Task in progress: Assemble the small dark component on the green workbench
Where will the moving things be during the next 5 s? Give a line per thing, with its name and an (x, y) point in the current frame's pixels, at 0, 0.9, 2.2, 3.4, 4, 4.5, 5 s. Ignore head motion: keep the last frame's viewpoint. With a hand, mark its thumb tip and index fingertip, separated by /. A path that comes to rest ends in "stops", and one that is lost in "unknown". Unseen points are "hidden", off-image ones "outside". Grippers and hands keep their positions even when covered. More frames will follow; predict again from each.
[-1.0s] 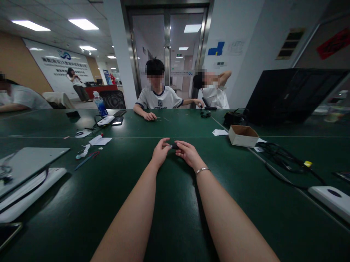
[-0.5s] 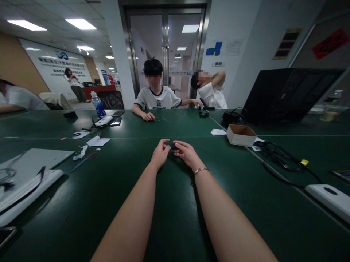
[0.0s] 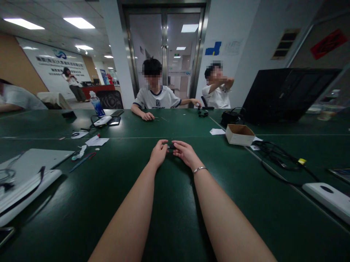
left hand: (166, 144)/(168, 142) (167, 145)/(169, 140) (167, 145)/(171, 142) (169, 144)/(172, 143) (173, 147)/(173, 145) (170, 143)/(171, 152) (171, 146)/(172, 145)

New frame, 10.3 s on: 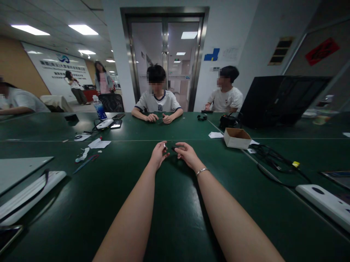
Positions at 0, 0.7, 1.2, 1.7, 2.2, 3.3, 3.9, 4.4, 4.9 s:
left hand: (165, 142)/(167, 143) (172, 147)/(169, 146) (172, 146)/(170, 146) (172, 146)/(169, 148) (172, 145)/(169, 150) (170, 144)/(166, 153) (167, 142)/(166, 152) (171, 145)/(170, 151) (172, 145)/(170, 150)

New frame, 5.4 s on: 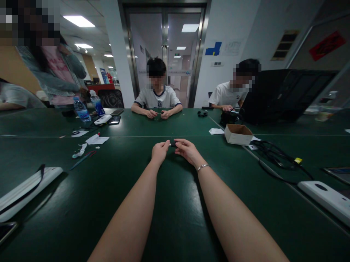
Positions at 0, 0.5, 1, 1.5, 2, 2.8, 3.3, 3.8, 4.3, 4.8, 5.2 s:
left hand: (169, 140)/(166, 150) (169, 139)/(167, 150) (170, 142)/(169, 146) (168, 142)/(169, 143) (167, 146)/(168, 143) (167, 148)/(169, 144) (165, 148)/(168, 144) (166, 145)/(170, 143) (166, 147)/(169, 145) (167, 142)/(167, 141) (166, 143)/(167, 142)

